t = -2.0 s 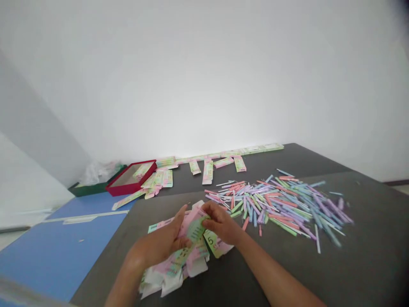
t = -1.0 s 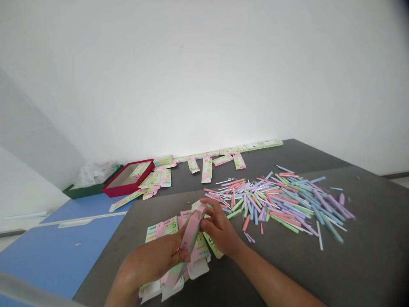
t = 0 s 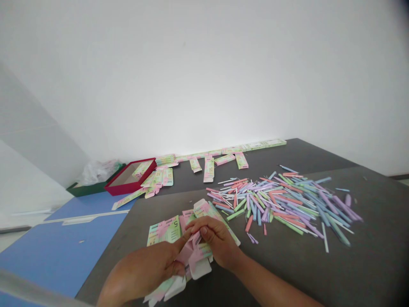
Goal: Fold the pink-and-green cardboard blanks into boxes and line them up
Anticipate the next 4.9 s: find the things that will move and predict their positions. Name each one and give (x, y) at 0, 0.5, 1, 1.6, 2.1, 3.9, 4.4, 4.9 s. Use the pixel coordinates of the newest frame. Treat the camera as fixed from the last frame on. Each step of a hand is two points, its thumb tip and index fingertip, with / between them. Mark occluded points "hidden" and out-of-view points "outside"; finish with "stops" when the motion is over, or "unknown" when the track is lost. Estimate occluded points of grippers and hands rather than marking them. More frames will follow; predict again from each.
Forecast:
pink-and-green cardboard box: (189, 249) (202, 237) (219, 194) (217, 195) (215, 199) (220, 206) (218, 217) (211, 205)
left hand: (176, 269)/(178, 268) (192, 260)/(202, 222) unknown
right hand: (202, 227)/(193, 233) (213, 214)/(206, 213) (227, 180)/(224, 185) (224, 180)/(225, 183) (225, 184)/(225, 190) (235, 196)/(229, 192) (227, 221)/(225, 202) (236, 196)/(235, 190)

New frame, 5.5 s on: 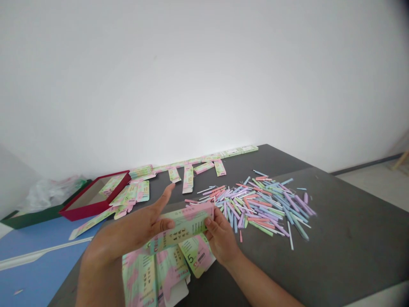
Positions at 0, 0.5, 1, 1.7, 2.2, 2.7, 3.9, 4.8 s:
pink-and-green cardboard box: (179, 227) (180, 229) (188, 226) (190, 232) (192, 242) (191, 242) (196, 238) (193, 227)
left hand: (175, 219)/(171, 187) (176, 219)/(172, 187) (181, 227)/(180, 196) (172, 253)/(181, 217) (168, 266)/(182, 220) (168, 266)/(183, 221) (171, 267)/(186, 229) (168, 250)/(175, 215)
right hand: (207, 219)/(203, 209) (205, 229)/(200, 211) (219, 209)/(207, 212) (225, 210)/(205, 221) (231, 219)/(212, 230) (229, 220)/(215, 228) (227, 212)/(217, 219) (223, 220)/(219, 208)

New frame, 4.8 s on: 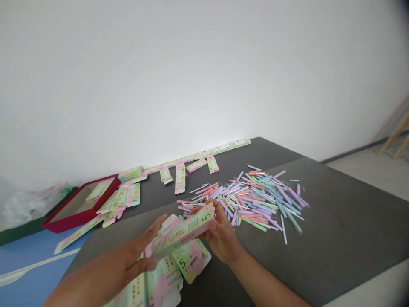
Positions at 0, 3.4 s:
pink-and-green cardboard box: (181, 233) (159, 242)
right hand: (211, 223)/(209, 209) (199, 229)/(178, 233)

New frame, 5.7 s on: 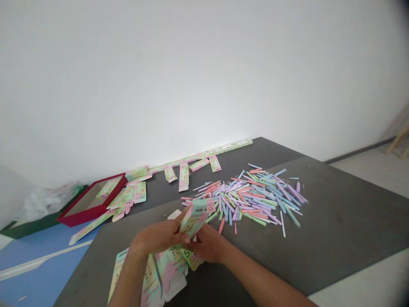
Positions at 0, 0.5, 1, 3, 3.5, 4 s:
pink-and-green cardboard box: (195, 218) (189, 224) (187, 229) (183, 235) (189, 230) (183, 237)
right hand: (182, 246)/(175, 234) (193, 232)/(198, 202) (201, 224)/(195, 218) (202, 208)/(194, 213) (205, 208)/(201, 212) (206, 219)/(204, 217)

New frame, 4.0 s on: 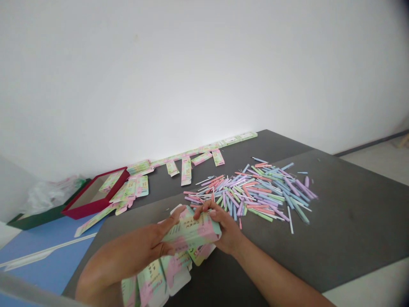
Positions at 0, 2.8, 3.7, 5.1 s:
pink-and-green cardboard box: (187, 234) (177, 228) (183, 223) (176, 239)
left hand: (175, 247)/(181, 208) (154, 229)/(159, 204) (165, 232)/(171, 207) (172, 244)/(182, 215)
right hand: (211, 216)/(208, 213) (202, 219)/(198, 207) (213, 206)/(204, 196) (199, 224)/(201, 212)

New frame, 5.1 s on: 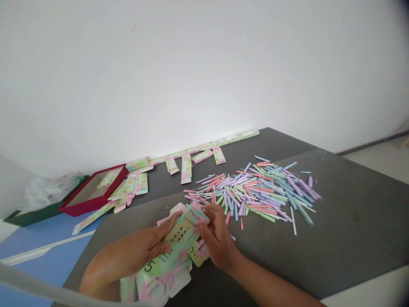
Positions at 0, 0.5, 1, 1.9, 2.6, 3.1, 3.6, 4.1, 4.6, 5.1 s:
pink-and-green cardboard box: (175, 243) (183, 235) (95, 271) (90, 290) stops
flat pink-and-green cardboard blank: (127, 287) (127, 287) (127, 287) (127, 287) (129, 267) (115, 242) (161, 222) (178, 219) (184, 219) (185, 218)
left hand: (171, 245)/(181, 214) (135, 285)/(155, 243) outside outside outside unknown
right hand: (200, 224)/(201, 212) (202, 217)/(208, 204) (107, 237)/(111, 232) outside/(124, 289) outside/(128, 255) (127, 255)/(133, 231) (174, 226)/(171, 217) (176, 237)/(169, 228) (184, 227)/(179, 216) (192, 217)/(193, 213)

